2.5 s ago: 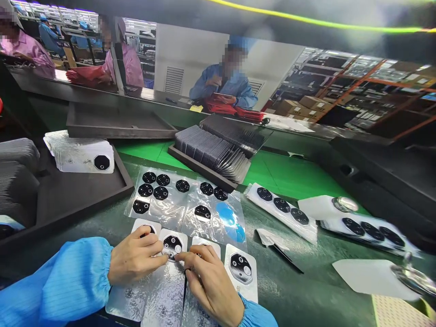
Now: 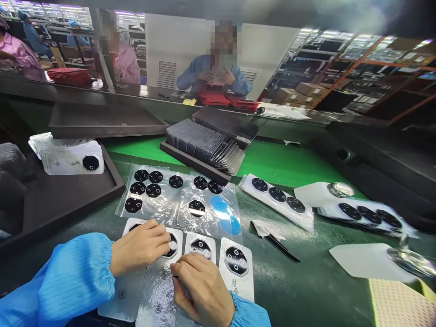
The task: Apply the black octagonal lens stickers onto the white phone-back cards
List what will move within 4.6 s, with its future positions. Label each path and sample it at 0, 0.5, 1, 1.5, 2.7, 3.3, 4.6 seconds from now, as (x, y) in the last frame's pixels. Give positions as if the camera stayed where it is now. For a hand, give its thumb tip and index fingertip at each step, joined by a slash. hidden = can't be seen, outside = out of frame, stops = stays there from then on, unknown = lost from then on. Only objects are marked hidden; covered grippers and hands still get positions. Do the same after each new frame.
left hand: (168, 245)/(166, 251) (168, 245)/(165, 251) (167, 242)/(165, 247) (167, 244)/(164, 250) (160, 255)/(157, 264) (153, 282)/(166, 266) (167, 239)/(173, 246)

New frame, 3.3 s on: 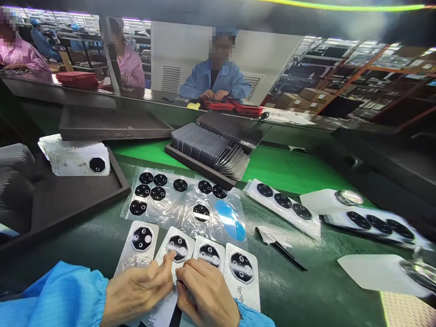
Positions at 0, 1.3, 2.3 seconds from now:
left hand: (157, 285)/(170, 270) (172, 242)/(178, 249) (175, 246)/(176, 258)

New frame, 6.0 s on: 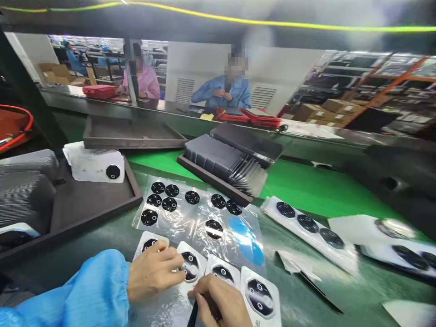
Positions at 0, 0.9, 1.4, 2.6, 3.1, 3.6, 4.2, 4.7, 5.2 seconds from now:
left hand: (181, 271)/(182, 273) (179, 274)/(176, 283) (181, 281)/(176, 293) (182, 285)/(175, 294) stops
right hand: (202, 289)/(199, 299) (211, 268)/(208, 270) (208, 268)/(206, 273) (206, 268)/(200, 272) (198, 268)/(187, 271) (198, 266)/(189, 269) stops

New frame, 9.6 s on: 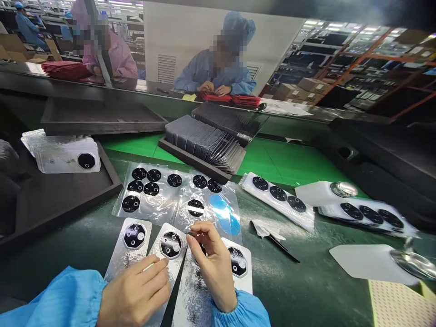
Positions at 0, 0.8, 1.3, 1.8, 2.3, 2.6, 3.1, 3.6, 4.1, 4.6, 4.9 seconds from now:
left hand: (166, 285)/(168, 286) (168, 277)/(170, 278) (167, 274)/(170, 277) (166, 278)/(171, 274) (167, 275)/(170, 275) (166, 274)/(170, 274) (167, 274)/(170, 276) (166, 274)/(170, 277) (166, 275)/(171, 276) stops
right hand: (190, 234)/(190, 231) (189, 236)/(188, 237) (186, 237)/(183, 235) (182, 247)/(170, 249) (180, 244)/(171, 249) (181, 242)/(171, 250) (180, 242)/(170, 250) (194, 225)/(191, 232) (190, 233)/(189, 244) (180, 248)/(173, 250) (178, 249)/(168, 252)

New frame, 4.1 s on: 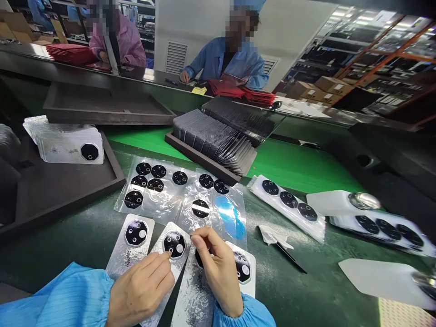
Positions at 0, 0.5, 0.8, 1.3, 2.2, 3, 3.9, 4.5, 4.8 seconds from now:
left hand: (168, 277)/(172, 277) (166, 275)/(172, 275) (167, 276)/(172, 274) (167, 275)/(170, 276) (165, 274)/(171, 278) (166, 275)/(171, 279) (168, 272)/(170, 279) (161, 265)/(163, 273) (158, 258)/(157, 268)
right hand: (195, 235)/(193, 246) (183, 249)/(176, 250) (180, 249)/(170, 252) (181, 247)/(172, 251) (184, 245)/(173, 247) (182, 244)/(170, 250) (207, 230)/(199, 228) (216, 223)/(211, 227) (229, 223)/(222, 239)

